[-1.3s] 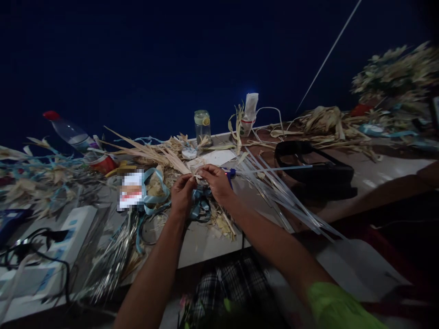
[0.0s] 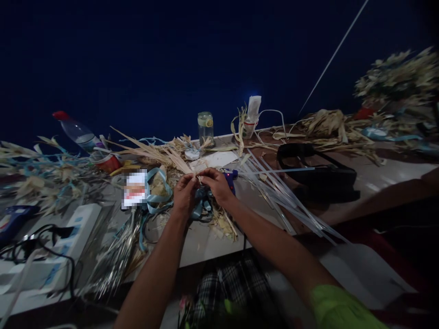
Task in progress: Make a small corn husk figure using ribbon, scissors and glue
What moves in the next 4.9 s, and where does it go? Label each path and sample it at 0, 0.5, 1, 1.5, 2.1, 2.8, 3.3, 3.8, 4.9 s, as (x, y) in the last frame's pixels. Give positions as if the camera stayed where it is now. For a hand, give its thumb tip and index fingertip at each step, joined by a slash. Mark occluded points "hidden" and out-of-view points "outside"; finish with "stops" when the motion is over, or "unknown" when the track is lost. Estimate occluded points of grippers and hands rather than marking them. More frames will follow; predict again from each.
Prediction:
right hand: (200, 178)/(200, 176) (199, 179)/(199, 175) (200, 176)/(202, 175) (200, 175)/(202, 175) (198, 177)/(201, 179) (205, 171)/(202, 172) (203, 173)/(203, 177) (204, 174)/(203, 179) (206, 169)/(205, 170)

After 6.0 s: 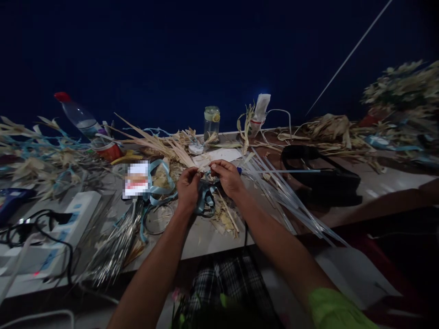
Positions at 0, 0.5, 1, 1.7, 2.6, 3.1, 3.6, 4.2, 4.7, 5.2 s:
small corn husk piece: (205, 170) (206, 170) (205, 170) (208, 171) (209, 172) (206, 171) (204, 171) (204, 170) (204, 171) (192, 170)
left hand: (201, 173)/(198, 171) (203, 174)/(200, 171) (202, 173)/(197, 171) (208, 175)/(203, 173) (208, 176)/(203, 173) (204, 173)/(201, 172) (204, 173)/(201, 172) (206, 174)/(200, 173) (201, 172)/(196, 171) (194, 170)/(189, 169)
right hand: (212, 166)/(211, 165) (211, 166)/(213, 168) (212, 166)/(213, 171) (212, 165)/(214, 169) (216, 164)/(220, 171) (213, 164)/(213, 166) (209, 167)/(208, 170) (209, 168)/(208, 169) (217, 169)/(212, 167) (212, 179)/(212, 177)

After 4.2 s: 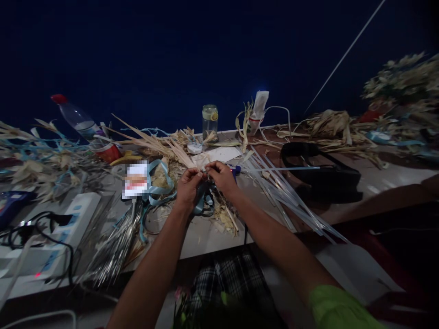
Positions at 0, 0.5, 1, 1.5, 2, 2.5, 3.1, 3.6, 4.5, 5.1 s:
small corn husk piece: (202, 169) (202, 170) (191, 170) (194, 169) (190, 168) (196, 168) (195, 168) (195, 167) (193, 170) (193, 170)
black-handled scissors: hidden (207, 193) (207, 193) (213, 186) (212, 180) (208, 175) (206, 173) (208, 171) (200, 173) (198, 174)
left hand: (204, 173)/(199, 172) (199, 172)/(194, 171) (192, 169)/(188, 169) (195, 170)/(192, 169) (190, 169)/(185, 169) (198, 172)/(192, 172) (192, 170)/(186, 170) (195, 170)/(190, 171) stops
right hand: (207, 168)/(206, 169) (215, 168)/(210, 166) (211, 178)/(211, 177) (220, 184)/(214, 182) (222, 171)/(217, 171) (218, 169)/(213, 168) (203, 180)/(208, 167) (205, 179)/(204, 164) (197, 185)/(192, 170) (199, 184)/(190, 168)

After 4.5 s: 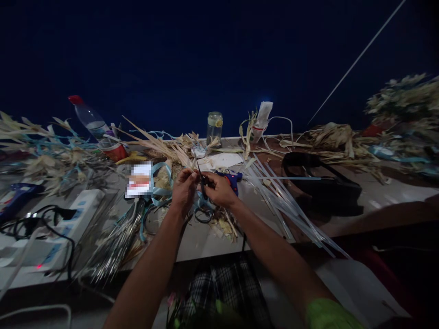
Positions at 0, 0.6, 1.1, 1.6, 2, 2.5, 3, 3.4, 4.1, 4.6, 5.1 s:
small corn husk piece: (196, 174) (196, 174) (196, 174) (199, 173) (195, 172) (195, 172) (194, 174) (188, 170) stops
black-handled scissors: (202, 177) (200, 177) (201, 176) (210, 173) (203, 176) (204, 176) (203, 177) (208, 173) (215, 185) stops
left hand: (198, 174)/(192, 174) (198, 174)/(193, 174) (198, 175)/(192, 173) (196, 173)/(192, 173) (195, 172)/(192, 173) (195, 172)/(190, 172) (196, 173)/(191, 172) (189, 170)/(187, 171) (184, 172)/(184, 169) stops
right hand: (199, 188)/(195, 173) (200, 188)/(193, 171) (202, 185)/(196, 171) (203, 180)/(204, 167) (204, 186)/(198, 172) (202, 185)/(198, 171) (196, 187)/(195, 176) (208, 180)/(202, 176) (226, 192)/(217, 196) (225, 190)/(217, 194) (224, 190)/(216, 194)

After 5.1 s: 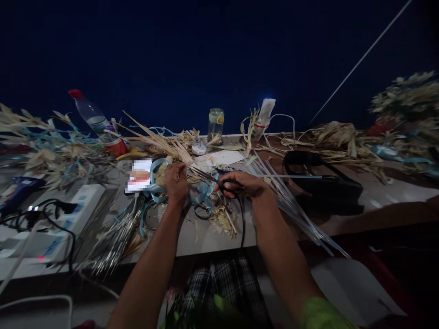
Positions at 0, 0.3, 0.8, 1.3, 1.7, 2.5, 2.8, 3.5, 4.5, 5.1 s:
black-handled scissors: (213, 180) (214, 180) (214, 179) (215, 180) (216, 182) (216, 166) (214, 167) (211, 168) (207, 172) (212, 168)
right hand: (224, 186)/(216, 191) (223, 185)/(215, 190) (223, 185)/(214, 189) (223, 187)/(215, 190) (225, 191)/(218, 192) (218, 173)/(211, 170) (211, 174)/(209, 169) (208, 174)/(209, 170) (205, 178)/(205, 176) (207, 174)/(209, 168)

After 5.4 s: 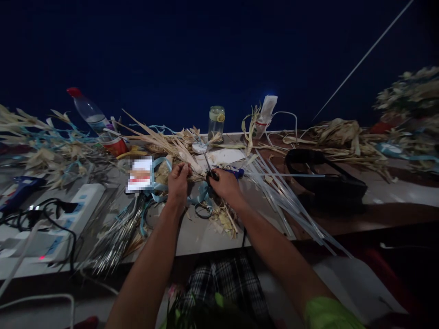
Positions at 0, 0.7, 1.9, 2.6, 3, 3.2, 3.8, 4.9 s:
small corn husk piece: (186, 164) (188, 165) (193, 168) (196, 169) (197, 169) (197, 167) (203, 169) (176, 164)
black-handled scissors: (210, 171) (207, 175) (205, 187) stops
left hand: (189, 164)/(189, 166) (193, 167)/(189, 167) (193, 168)/(190, 167) (201, 171)/(197, 171) (199, 172)/(197, 170) (195, 168)/(192, 163) (202, 171)/(199, 165) (179, 163)/(180, 166)
right hand: (208, 177)/(209, 175) (208, 181)/(210, 177) (215, 168)/(215, 173) (204, 172)/(200, 169) (203, 174)/(198, 174) (206, 168)/(204, 170) (208, 172)/(204, 172) (211, 164)/(210, 162)

